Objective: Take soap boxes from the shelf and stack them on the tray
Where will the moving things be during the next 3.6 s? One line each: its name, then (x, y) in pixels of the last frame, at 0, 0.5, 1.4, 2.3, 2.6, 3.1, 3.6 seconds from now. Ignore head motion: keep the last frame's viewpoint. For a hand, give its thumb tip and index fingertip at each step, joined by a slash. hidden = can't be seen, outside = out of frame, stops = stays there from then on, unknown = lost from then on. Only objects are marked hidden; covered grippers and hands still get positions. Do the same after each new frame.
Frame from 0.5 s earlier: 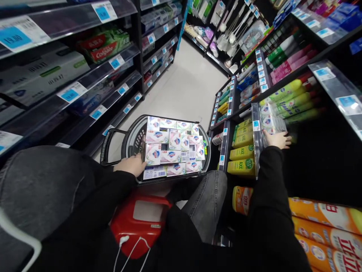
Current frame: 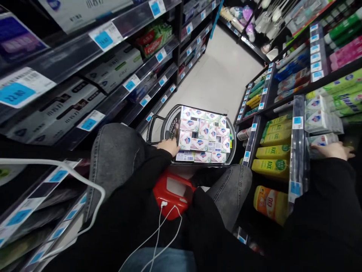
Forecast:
white and green soap box: (324, 141) (281, 140) (221, 139) (214, 139) (215, 142) stops
white and green soap box: hidden hidden (177, 140) (180, 141) (186, 144) (198, 144) (198, 144)
white and green soap box: hidden hidden (178, 128) (178, 132) (185, 135) (233, 146) (225, 145)
left hand: (185, 147)/(177, 142) (185, 149)/(179, 153) (178, 132)/(187, 130) (179, 133)/(182, 133) (185, 135)/(186, 134) (194, 149)/(192, 145) unknown

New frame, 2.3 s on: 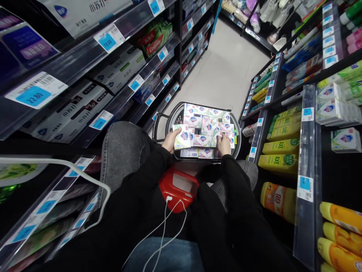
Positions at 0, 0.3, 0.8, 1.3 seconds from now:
white and green soap box: (183, 138) (189, 141) (202, 141) (202, 140)
white and green soap box: (180, 128) (187, 131) (236, 141) (229, 141)
left hand: (182, 129)/(184, 130) (187, 130)/(189, 130) (197, 145)/(195, 141) unknown
right hand: (218, 136)/(219, 134) (217, 137)/(217, 137) (242, 138)/(241, 135) (235, 139)/(234, 140)

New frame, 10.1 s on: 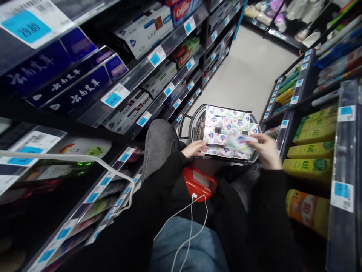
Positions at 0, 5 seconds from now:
white and green soap box: (240, 141) (228, 149)
white and green soap box: (236, 147) (211, 146)
right hand: (248, 140)/(250, 138) outside

